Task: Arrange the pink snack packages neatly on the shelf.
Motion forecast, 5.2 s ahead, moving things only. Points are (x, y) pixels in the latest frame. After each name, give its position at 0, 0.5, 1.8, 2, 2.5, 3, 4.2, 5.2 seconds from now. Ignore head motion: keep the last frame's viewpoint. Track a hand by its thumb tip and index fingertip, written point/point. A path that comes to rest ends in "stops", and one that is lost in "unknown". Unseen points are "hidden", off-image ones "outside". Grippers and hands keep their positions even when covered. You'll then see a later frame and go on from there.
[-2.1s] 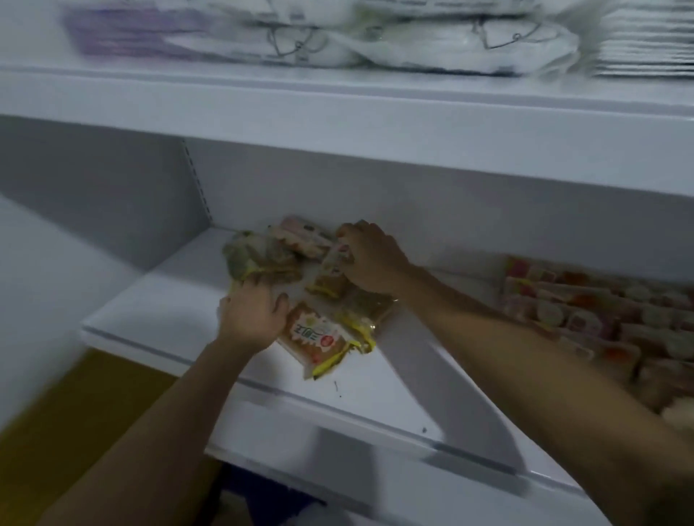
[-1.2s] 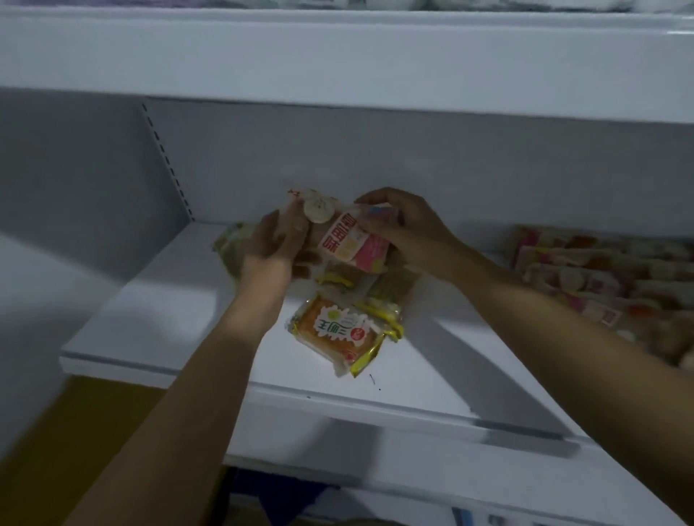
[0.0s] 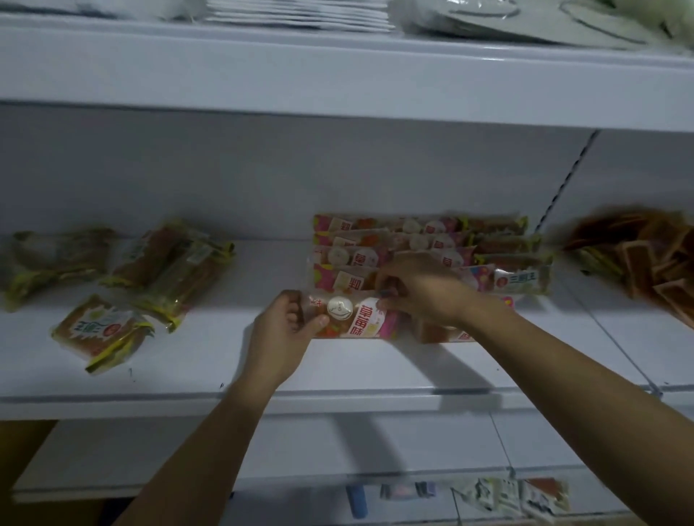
yellow snack package: (186, 280) (186, 280) (325, 241) (429, 254) (574, 268) (542, 290) stops
yellow snack package: (103, 331) (103, 331) (103, 331) (103, 331) (103, 331) (103, 331) (103, 331) (284, 268)
left hand: (324, 316)/(311, 301) (328, 316)/(307, 287) (269, 221)/(289, 233) (389, 234)/(396, 241) (548, 257)/(544, 233) (517, 279)/(508, 264) (196, 288)/(175, 289) (226, 248)/(237, 240)
right hand: (378, 304)/(382, 293) (364, 297)/(365, 275) (356, 231)/(359, 217) (470, 253)/(470, 233) (605, 271)/(632, 243) (561, 289)/(570, 266) (282, 277)/(270, 254) (331, 240)/(323, 244)

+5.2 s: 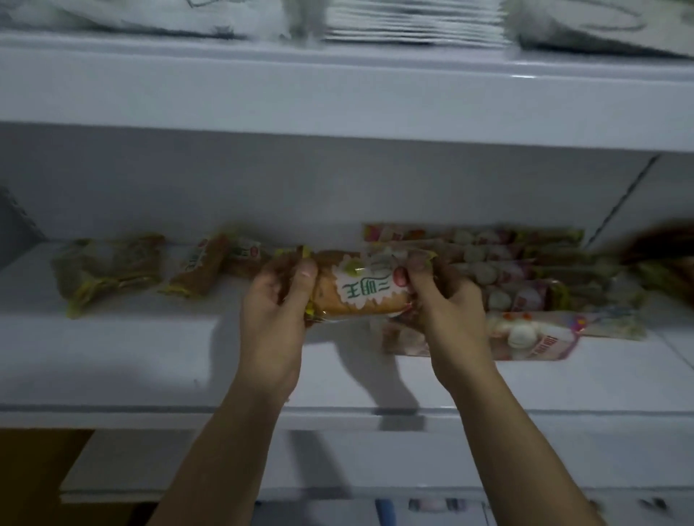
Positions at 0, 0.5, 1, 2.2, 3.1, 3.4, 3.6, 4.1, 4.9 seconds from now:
yellow snack package: (363, 284) (614, 327) (674, 315) (627, 340) hidden hidden hidden (619, 344) (619, 344)
yellow snack package: (249, 256) (249, 256) (249, 256) (249, 256) (249, 256) (245, 259) (257, 264) (316, 267) (624, 299)
left hand: (311, 265)/(312, 254) (611, 293)/(607, 280) (635, 298)/(623, 279) (601, 284)/(584, 298) (214, 288)/(219, 250) (207, 291)/(203, 245) (213, 279)/(216, 264) (323, 253)/(312, 243) (670, 338)/(609, 304)
right hand: (411, 257)/(400, 260) (644, 296)/(631, 269) outside (665, 318)/(653, 292) (259, 292)/(264, 245) (248, 270)/(265, 259) (272, 264)/(277, 274) (328, 266)/(339, 257) (664, 271)/(648, 265)

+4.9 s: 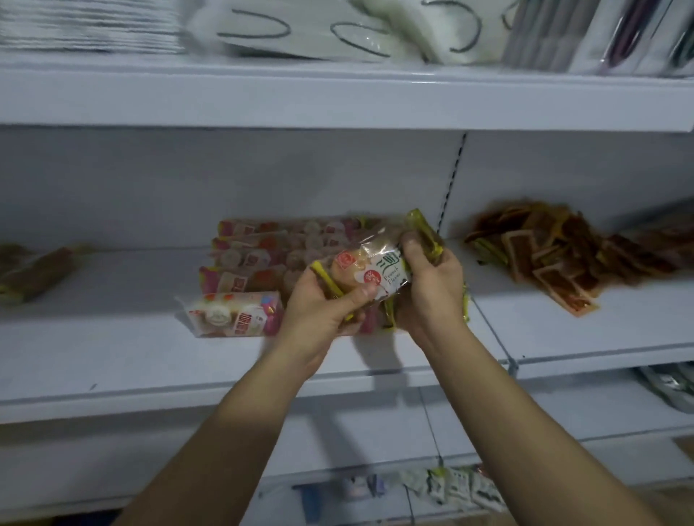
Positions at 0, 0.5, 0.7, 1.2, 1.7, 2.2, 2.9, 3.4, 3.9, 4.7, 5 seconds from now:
yellow snack package: (374, 266) (423, 269) (459, 271) (487, 226) (499, 224) (495, 229) (460, 232) (467, 226) stops
yellow snack package: (488, 252) (488, 252) (488, 252) (488, 252) (488, 252) (488, 252) (488, 252) (488, 252) (508, 247) (491, 247) (488, 239)
pile of orange snack sachets: (548, 252) (548, 252) (548, 252) (527, 254) (590, 260) (620, 253) (620, 253) (620, 259) (622, 267) (628, 267) (623, 263)
left hand: (381, 292)/(357, 270) (388, 267)/(360, 254) (399, 252)/(399, 259) (474, 216)/(454, 211) (480, 218)/(468, 214) (459, 214)/(451, 202) (462, 264)/(443, 274) (525, 249)/(523, 254) (532, 253)/(542, 252) (535, 230)/(522, 232) (512, 219)/(502, 209)
right hand: (401, 239)/(404, 236) (468, 252)/(467, 252) (502, 251)/(502, 247) (484, 249)/(473, 250) (522, 239)/(513, 230) (499, 236)/(502, 224) (476, 226)/(479, 221) (587, 244)/(558, 237) (585, 260)/(565, 249) (595, 232)/(584, 227) (559, 219)/(535, 225)

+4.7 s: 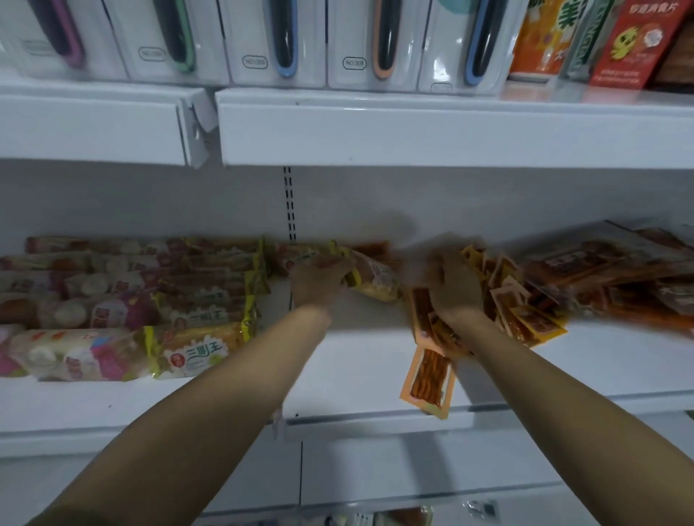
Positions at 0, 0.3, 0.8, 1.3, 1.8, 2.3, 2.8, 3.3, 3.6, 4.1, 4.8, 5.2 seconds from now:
yellow snack package: (367, 272) (351, 265) (315, 262) (309, 272) (310, 270) (308, 270) (302, 268) stops
left hand: (357, 261)/(346, 262) (313, 248)/(303, 237) (268, 238)/(273, 250) (249, 261)/(248, 270) (258, 284)/(260, 284) (258, 280)/(257, 263) (216, 267)/(216, 251) outside outside outside outside outside
right hand: (439, 264)/(434, 258) (378, 250)/(363, 254) (341, 262)/(351, 243) (316, 267)/(331, 249) (320, 280)/(332, 251) (313, 286)/(328, 245) (289, 275)/(303, 237) outside outside outside outside outside

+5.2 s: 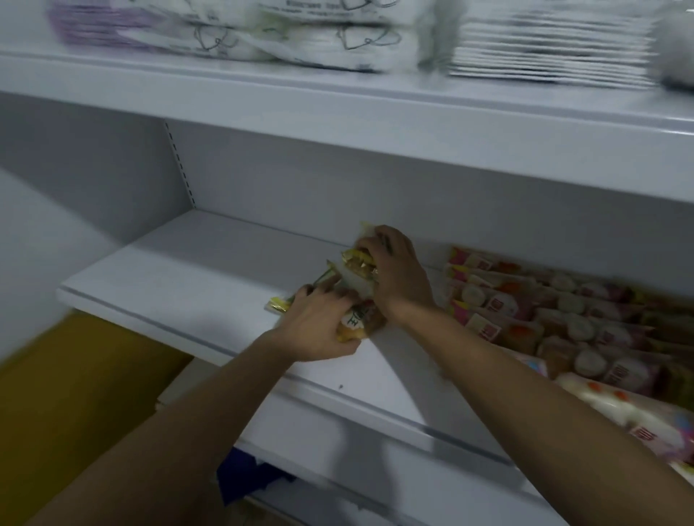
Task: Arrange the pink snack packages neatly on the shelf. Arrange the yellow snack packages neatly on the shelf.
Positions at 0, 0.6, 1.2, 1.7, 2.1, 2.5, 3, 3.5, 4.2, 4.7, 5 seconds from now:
yellow snack package: (363, 255) (537, 329) outside outside outside outside outside stops
yellow snack package: (358, 319) (375, 325) (375, 325) (375, 325) (375, 325) (375, 325) (375, 325) (377, 320) (564, 295) outside outside
yellow snack package: (304, 293) (321, 302) stops
left hand: (359, 337)/(361, 305) (563, 346)/(539, 325) outside outside outside outside (639, 349)/(596, 325) (406, 318)/(378, 318) (553, 285)/(547, 250) outside outside
right hand: (380, 276)/(361, 246) (600, 390)/(609, 334) outside outside outside outside outside (470, 341)/(463, 319) (589, 278)/(581, 271) outside outside

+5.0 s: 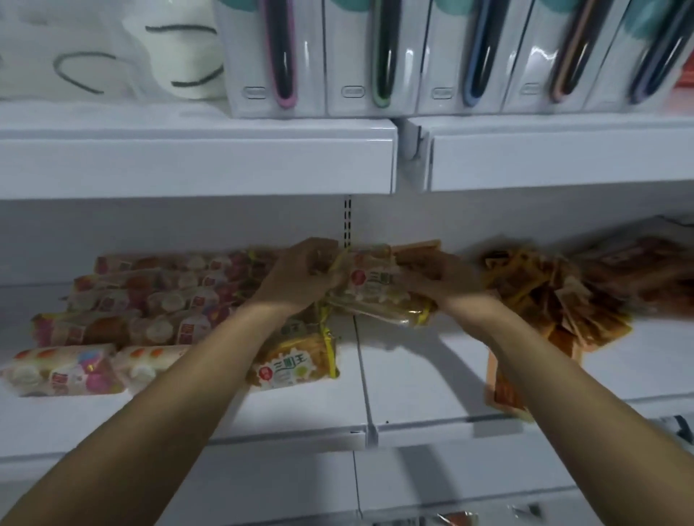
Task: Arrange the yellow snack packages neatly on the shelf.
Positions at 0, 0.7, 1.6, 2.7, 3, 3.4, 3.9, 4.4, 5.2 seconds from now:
yellow snack package: (377, 286) (376, 302) stops
yellow snack package: outside outside outside outside outside (100, 299) (358, 310) (387, 330) (373, 333)
left hand: (351, 274)/(343, 250) (345, 304)/(331, 286) (185, 299)/(176, 281) outside outside (20, 298)/(30, 286) (329, 325)/(299, 294) (392, 371)/(382, 337) (394, 400)/(385, 356)
right hand: (394, 279)/(396, 260) (396, 302)/(398, 283) (303, 285)/(303, 266) outside outside (129, 290)/(150, 262) (399, 307)/(406, 290) (421, 328)/(421, 315) (415, 331)/(425, 314)

